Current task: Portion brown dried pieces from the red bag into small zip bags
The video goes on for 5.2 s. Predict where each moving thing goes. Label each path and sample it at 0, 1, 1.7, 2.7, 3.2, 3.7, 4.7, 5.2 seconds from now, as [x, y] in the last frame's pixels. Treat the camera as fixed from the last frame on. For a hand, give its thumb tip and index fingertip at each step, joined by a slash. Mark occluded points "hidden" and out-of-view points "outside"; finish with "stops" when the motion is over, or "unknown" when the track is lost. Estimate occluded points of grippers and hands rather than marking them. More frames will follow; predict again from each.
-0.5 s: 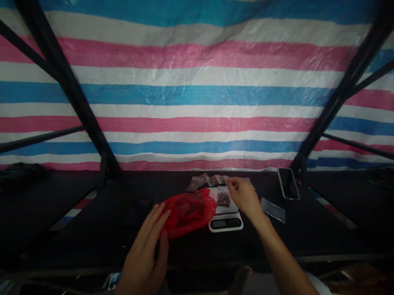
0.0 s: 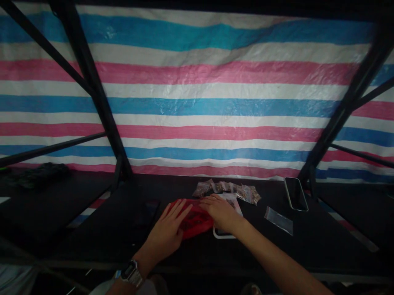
red plastic bag: [192, 220] [193, 215] [192, 218] [192, 223] [197, 220] [182, 216] stops
small clear zip bag: [229, 205] [229, 205] [225, 193] [228, 189] [218, 186] [195, 210] [198, 205] [196, 207]
left hand: [176, 227]/[191, 207] [180, 209]/[188, 198] [186, 216]/[188, 210] [182, 193]/[182, 189] [201, 225]/[205, 211] [190, 219]/[197, 208] [200, 204]/[198, 214] [197, 205]/[195, 215]
right hand: [208, 216]/[196, 209] [232, 189]/[230, 192] [232, 186]/[232, 189] [232, 182]/[235, 186] [226, 181]/[227, 184] [202, 207]/[204, 210] [196, 213]/[202, 211] [194, 216]/[200, 214]

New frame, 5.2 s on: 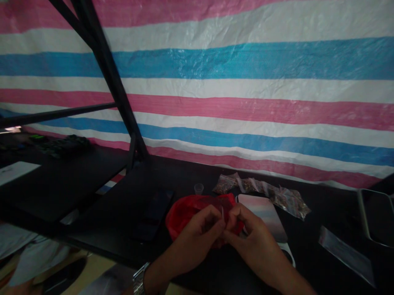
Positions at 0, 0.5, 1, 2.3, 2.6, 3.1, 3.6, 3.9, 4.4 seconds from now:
small clear zip bag: [223, 216] [227, 224] [231, 211] [214, 213] [214, 207] [214, 212] stops
left hand: [228, 218]/[222, 228] [223, 219]/[224, 231] [229, 216]/[233, 222] [201, 219]/[213, 206] [207, 206]/[217, 206] [204, 208]/[216, 201] [207, 210]/[218, 209] [204, 220]/[217, 211] [202, 220]/[211, 220]
right hand: [221, 231]/[230, 230] [226, 218]/[242, 225] [229, 211]/[232, 206] [222, 212]/[220, 204] [221, 210]/[220, 199] [223, 213]/[219, 214] [222, 214]/[216, 205] [222, 211]/[220, 207] [220, 213]/[220, 208]

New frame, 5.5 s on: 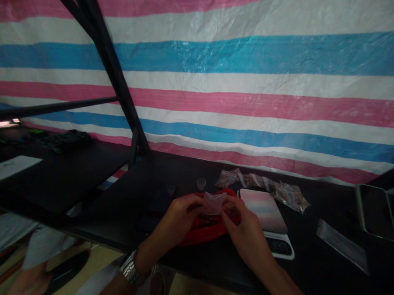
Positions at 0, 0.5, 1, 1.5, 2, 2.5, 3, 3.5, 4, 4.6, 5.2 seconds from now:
red plastic bag: [205, 223] [210, 214] [211, 212] [211, 215] [215, 213] [197, 208] stops
small clear zip bag: [213, 203] [251, 180] [269, 205] [269, 205] [269, 205] [269, 205] [283, 201] [316, 237] stops
small clear zip bag: [299, 199] [299, 199] [299, 199] [299, 199] [299, 199] [305, 201] [353, 186] [330, 197] [292, 200] [275, 207] [256, 209]
left hand: [203, 207]/[208, 210] [205, 233]/[212, 212] [217, 237]/[216, 234] [193, 213]/[189, 225] [202, 208]/[207, 211] [240, 203]/[242, 204] [282, 186]/[282, 191] [325, 184]/[313, 199] [298, 195]/[289, 206] [283, 212]/[270, 218] [257, 212]/[246, 221]
right hand: [223, 212]/[217, 202] [260, 190]/[258, 179] [235, 211]/[226, 203] [240, 222]/[230, 199] [303, 197]/[301, 201] [302, 195]/[304, 190] [373, 188]/[372, 185] [338, 199]/[334, 187] [296, 204]/[297, 201] [277, 216]/[273, 197] [263, 205]/[259, 201]

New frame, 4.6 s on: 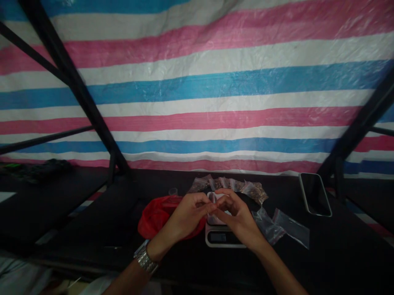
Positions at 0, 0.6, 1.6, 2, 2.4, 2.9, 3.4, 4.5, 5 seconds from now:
red plastic bag: [165, 216] [165, 216] [171, 223] [155, 222] stops
small clear zip bag: [212, 202] [193, 206] [178, 204] [170, 210] [165, 210] [164, 210] [267, 212] [268, 220] [261, 217]
left hand: [219, 205]/[212, 212] [193, 208]/[186, 217] [159, 212]/[165, 208] [165, 210]/[169, 212] [161, 210]/[166, 209] [162, 212]/[164, 214] [156, 210]/[161, 211] [156, 220]/[156, 228] [152, 218]/[150, 226]
right hand: [211, 209]/[214, 194] [201, 202]/[202, 200] [181, 207]/[183, 194] [174, 214]/[176, 199] [175, 207]/[181, 200] [167, 206]/[177, 196] [273, 207]/[282, 200] [256, 201]/[253, 200] [255, 217]/[253, 211]

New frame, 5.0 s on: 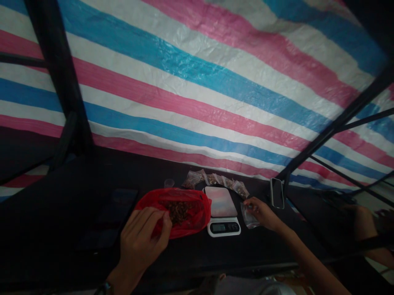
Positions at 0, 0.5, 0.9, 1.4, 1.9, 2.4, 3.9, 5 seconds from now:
small clear zip bag: [250, 210] [243, 201] [193, 205] [187, 209] [224, 193] [247, 214] [260, 208] [260, 208]
small clear zip bag: [241, 190] [241, 190] [241, 190] [241, 190] [241, 190] [241, 190] [211, 205] [182, 217]
left hand: [165, 211]/[167, 220] [158, 210]/[160, 220] [171, 211]/[174, 215] [174, 208]/[175, 213] [165, 207]/[167, 212] [161, 221]/[163, 228] [212, 210]/[209, 219] [187, 205]/[175, 225]
right hand: [247, 210]/[244, 205] [247, 194]/[249, 196] [193, 198]/[189, 208] [181, 204]/[183, 210] [215, 178]/[215, 181] [246, 208]/[241, 204] [206, 200]/[205, 203] [178, 210]/[181, 219]

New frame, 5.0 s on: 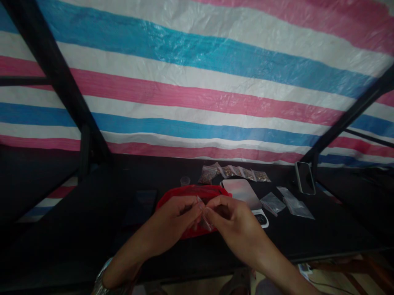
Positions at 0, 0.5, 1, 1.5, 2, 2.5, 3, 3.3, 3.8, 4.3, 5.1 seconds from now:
small clear zip bag: [204, 216] [204, 194] [198, 190] [191, 194] [191, 190] [219, 175] [270, 199] [272, 202] stops
small clear zip bag: [261, 176] [261, 176] [261, 176] [261, 176] [261, 176] [261, 176] [261, 176] [261, 176] [256, 172] [202, 193] [204, 201]
left hand: [207, 203]/[197, 225] [206, 197]/[203, 215] [190, 195]/[193, 193] [195, 194]/[204, 193] [192, 198]/[198, 197] [186, 196]/[190, 194] [169, 186]/[172, 185] [172, 186]/[176, 187] [170, 186]/[173, 186] [209, 197]/[211, 203] [202, 202]/[198, 216]
right hand: [198, 210]/[202, 218] [217, 192]/[213, 192] [209, 190]/[216, 181] [205, 190]/[210, 181] [204, 191]/[208, 190] [231, 180]/[238, 174] [273, 201]/[270, 197] [262, 180]/[259, 180] [252, 169]/[255, 172] [199, 196]/[207, 201] [205, 192]/[210, 202]

